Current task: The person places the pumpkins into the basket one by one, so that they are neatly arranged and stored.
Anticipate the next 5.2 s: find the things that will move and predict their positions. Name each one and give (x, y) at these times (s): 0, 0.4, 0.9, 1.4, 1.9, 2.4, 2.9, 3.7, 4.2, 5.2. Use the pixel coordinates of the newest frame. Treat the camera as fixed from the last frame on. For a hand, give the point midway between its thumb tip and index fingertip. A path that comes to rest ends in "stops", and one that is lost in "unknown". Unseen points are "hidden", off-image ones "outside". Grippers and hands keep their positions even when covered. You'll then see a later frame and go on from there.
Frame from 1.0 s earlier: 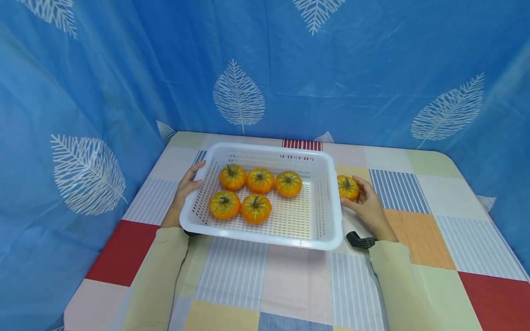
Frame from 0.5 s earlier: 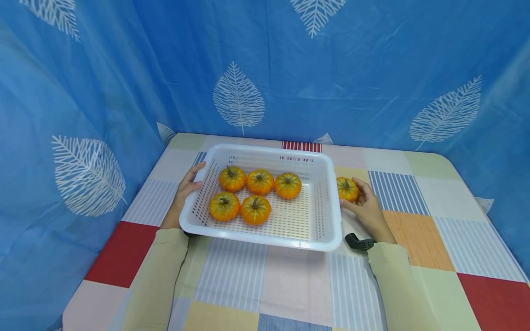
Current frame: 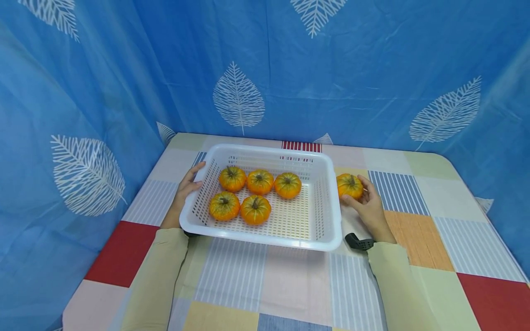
small orange pumpkin: (349, 188) (356, 181) (357, 173) (340, 176) (323, 186) (311, 199) (301, 205) (289, 206) (288, 212) (286, 212)
right hand: (355, 185) (364, 178) (365, 171) (347, 176) (330, 186) (315, 199) (305, 206) (293, 205) (293, 210) (291, 209)

